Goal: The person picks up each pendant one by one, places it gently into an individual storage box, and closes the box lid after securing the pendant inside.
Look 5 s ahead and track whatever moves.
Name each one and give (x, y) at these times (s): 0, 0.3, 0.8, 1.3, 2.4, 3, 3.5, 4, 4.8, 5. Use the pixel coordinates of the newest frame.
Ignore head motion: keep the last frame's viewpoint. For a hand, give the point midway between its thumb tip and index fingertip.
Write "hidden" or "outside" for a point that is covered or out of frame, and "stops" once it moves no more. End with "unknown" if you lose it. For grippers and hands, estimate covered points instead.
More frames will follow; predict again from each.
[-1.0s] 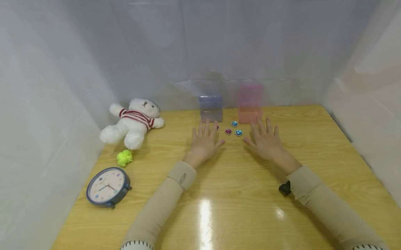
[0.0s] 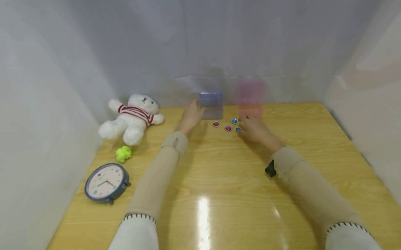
blue gem pendant: (238, 129) (238, 129) (237, 130) (238, 130) (238, 127) (231, 120) (221, 115) (213, 111) (207, 108) (207, 108)
right hand: (232, 125) (232, 128) (230, 130) (230, 130) (230, 128) (224, 122) (213, 117) (206, 112) (200, 110) (200, 109)

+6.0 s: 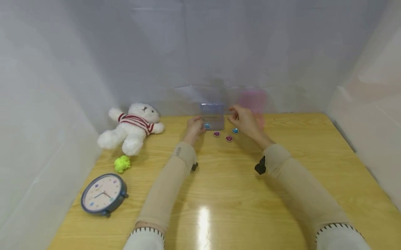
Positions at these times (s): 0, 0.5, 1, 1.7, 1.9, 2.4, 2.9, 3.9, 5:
blue gem pendant: (235, 131) (235, 131) (235, 129) (236, 130) (238, 128) (231, 129) (231, 130) (232, 130) (217, 116)
right hand: (222, 114) (228, 126) (229, 133) (232, 133) (232, 132) (229, 123) (226, 124) (226, 131) (211, 118)

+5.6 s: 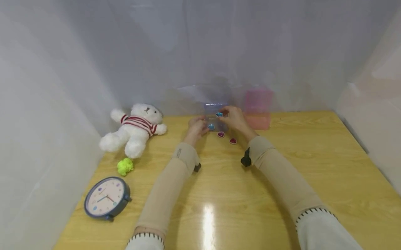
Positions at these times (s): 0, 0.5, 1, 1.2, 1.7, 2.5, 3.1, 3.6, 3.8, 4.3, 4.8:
blue gem pendant: (219, 115) (217, 121) (219, 124) stops
magenta gem pendant: (221, 134) (221, 134) (221, 134) (221, 134) (221, 134) (221, 134) (223, 136) (225, 134) (225, 133) (227, 131) (236, 120)
translucent pink storage box: (258, 115) (258, 115) (258, 115) (258, 115) (258, 115) (259, 114) (256, 115) (253, 116) stops
left hand: (201, 120) (201, 120) (201, 120) (201, 120) (203, 119) (216, 135) (215, 140) (216, 139) (214, 140) (223, 133) (233, 122)
right hand: (213, 115) (214, 116) (219, 112) (224, 108) (250, 103) (257, 115) (255, 118) (253, 118) stops

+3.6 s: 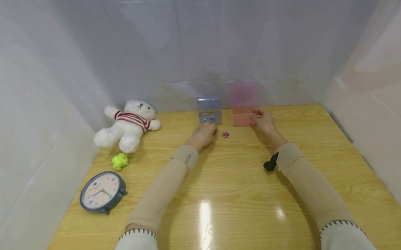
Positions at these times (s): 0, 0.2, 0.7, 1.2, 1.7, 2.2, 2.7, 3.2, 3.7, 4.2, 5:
magenta gem pendant: (217, 129) (218, 128) (219, 126) (228, 115) (233, 111) (237, 111) (237, 116) (241, 118) stops
left hand: (209, 133) (208, 134) (215, 128) (225, 117) (229, 113) (231, 114) (231, 116) (231, 111) (230, 110) (224, 119) (220, 131)

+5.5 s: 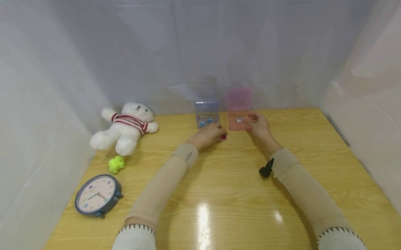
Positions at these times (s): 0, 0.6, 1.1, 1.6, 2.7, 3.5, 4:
magenta gem pendant: (223, 137) (224, 135) (227, 125) (232, 117) (236, 116) (235, 125) (235, 125)
left hand: (219, 137) (220, 137) (223, 126) (228, 118) (232, 117) (227, 113) (224, 102)
right hand: (240, 117) (240, 117) (240, 117) (240, 117) (239, 117) (245, 111) (246, 97)

